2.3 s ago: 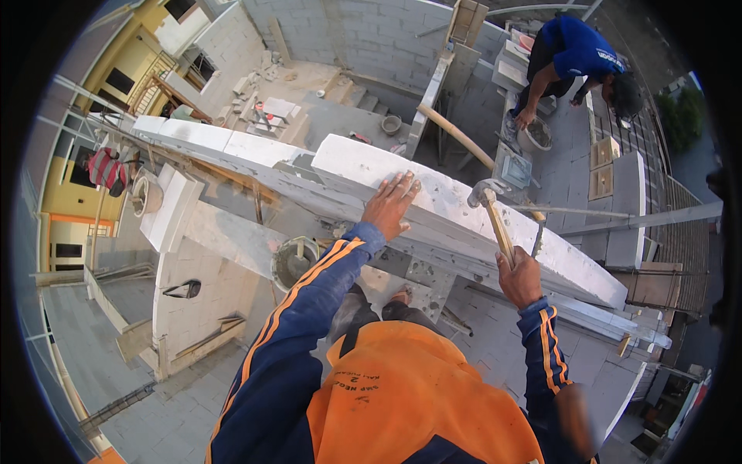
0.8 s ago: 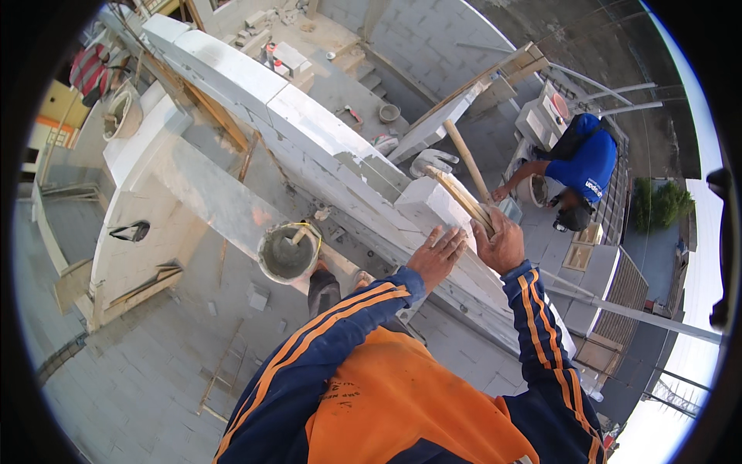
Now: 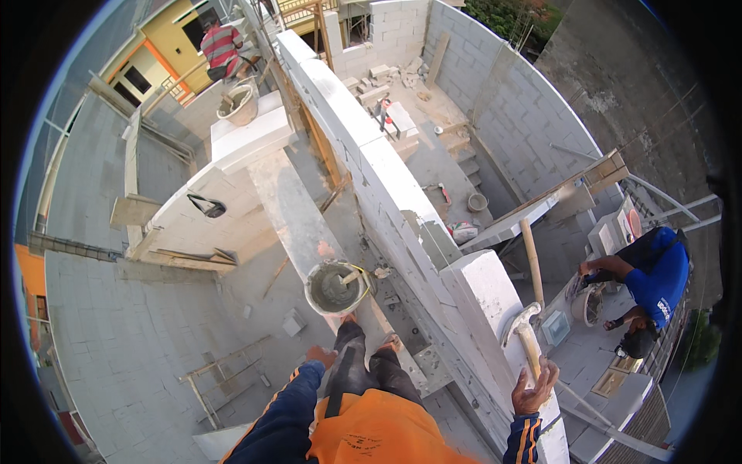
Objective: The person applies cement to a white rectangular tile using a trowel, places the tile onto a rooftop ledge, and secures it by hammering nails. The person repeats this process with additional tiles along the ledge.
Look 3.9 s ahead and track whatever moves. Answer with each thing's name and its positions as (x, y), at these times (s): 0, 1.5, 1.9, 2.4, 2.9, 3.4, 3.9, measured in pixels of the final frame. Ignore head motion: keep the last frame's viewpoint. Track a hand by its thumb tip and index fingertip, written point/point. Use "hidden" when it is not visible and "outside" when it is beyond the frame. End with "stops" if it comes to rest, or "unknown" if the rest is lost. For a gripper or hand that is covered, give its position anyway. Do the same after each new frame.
pink mortar bucket with yellow handle: (335, 289) (298, 291) (268, 237) (288, 198) (299, 185) (306, 161) (283, 171)
cement trowel: (342, 283) (332, 294) (313, 233) (320, 219) (298, 218) (331, 156) (394, 153)
left hand: (336, 354)/(329, 352) (289, 303)/(281, 303) (257, 257)/(254, 244) (260, 200)/(265, 176) (268, 190)/(271, 167) (274, 165)/(275, 147) (251, 179)/(249, 164)
right hand: (523, 373)/(538, 359) (353, 315)/(352, 303) (342, 244)/(339, 227) (343, 254)/(346, 246) (307, 245)/(323, 257) (347, 197)/(347, 210) (408, 190)/(416, 185)

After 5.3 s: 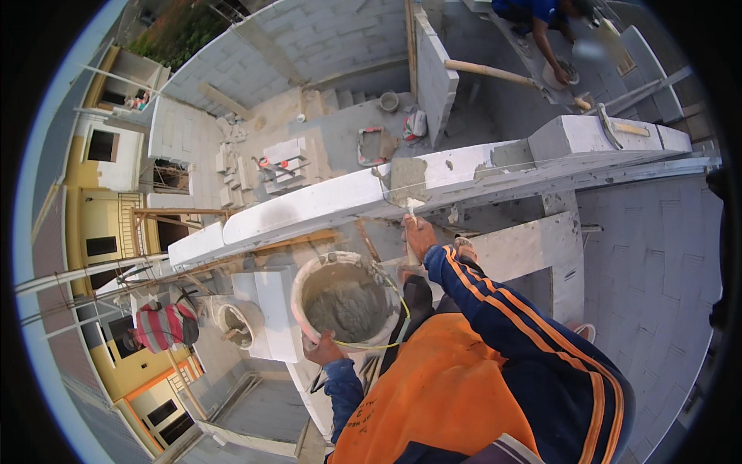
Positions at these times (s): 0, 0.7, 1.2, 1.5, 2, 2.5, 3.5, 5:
pink mortar bucket with yellow handle: (344, 302) (349, 294) (349, 287) (349, 293) (352, 288) (361, 282) (385, 267) (371, 285)
cement trowel: (409, 189) (450, 186) (460, 209) (425, 183) (429, 203) (487, 182) (415, 268) (469, 184)
left hand: (329, 333)/(319, 328) (327, 325)/(318, 317) (323, 321)/(313, 310) (320, 323)/(312, 320) (326, 321)/(319, 315) (332, 314)/(326, 307) (360, 295)/(344, 277) (347, 316)/(337, 312)
right hand: (402, 219)/(402, 229) (446, 212)/(448, 222) (449, 249)/(456, 248) (434, 223)/(440, 215) (428, 246)/(434, 237) (487, 203)/(483, 213) (450, 278)/(454, 280) (471, 210)/(476, 215)

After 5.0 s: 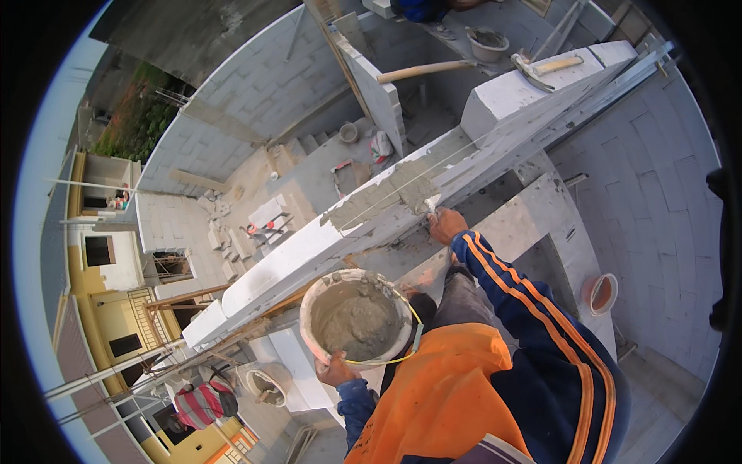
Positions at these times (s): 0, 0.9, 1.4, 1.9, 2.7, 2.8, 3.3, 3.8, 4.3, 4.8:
pink mortar bucket with yellow handle: (355, 319) (352, 322) (346, 328) (340, 324) (333, 325) (333, 325) (332, 336) (340, 333) (336, 326) (340, 322)
cement trowel: (420, 193) (384, 209) (439, 172) (419, 248) (352, 313) (353, 292) (361, 206) (366, 211) (409, 188) (462, 157)
left hand: (341, 353)/(331, 351) (338, 356)/(329, 354) (332, 361)/(320, 354) (331, 356)/(317, 349) (326, 354)/(312, 350) (326, 355)/(312, 351) (326, 366)/(312, 361) (328, 364)/(319, 362) (323, 358)/(314, 356) (323, 355)/(312, 349)
right hand: (429, 216)/(439, 218) (389, 232)/(401, 239) (447, 195)/(454, 198) (443, 271)/(450, 267) (384, 305)/(394, 304) (388, 286)/(396, 285) (403, 215)/(398, 207) (387, 244)/(395, 234) (422, 218)/(432, 209) (468, 180)/(469, 189)

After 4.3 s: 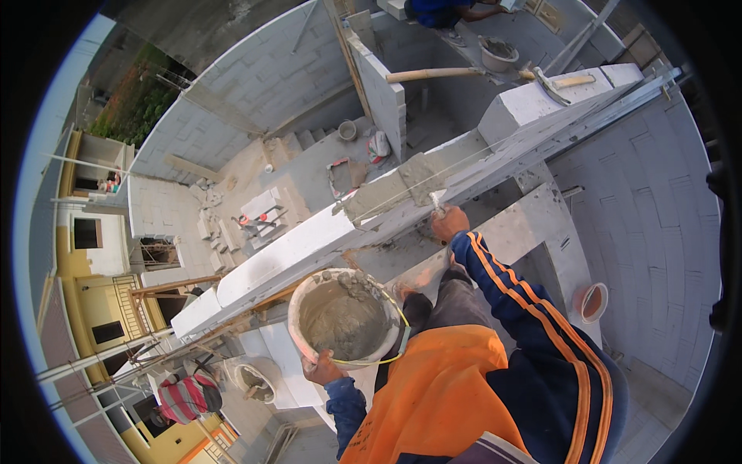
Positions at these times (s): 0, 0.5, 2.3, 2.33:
pink mortar bucket with yellow handle: (343, 319) (348, 315) (356, 331) (356, 331)
cement trowel: (423, 184) (475, 159) (400, 186) (399, 182)
left hand: (328, 352)/(319, 350) (329, 350)/(318, 343) (346, 362)/(334, 359) (347, 363)/(335, 361)
right hand: (434, 215)/(443, 207) (479, 182)/(479, 191) (443, 199)/(434, 189) (445, 196)/(437, 186)

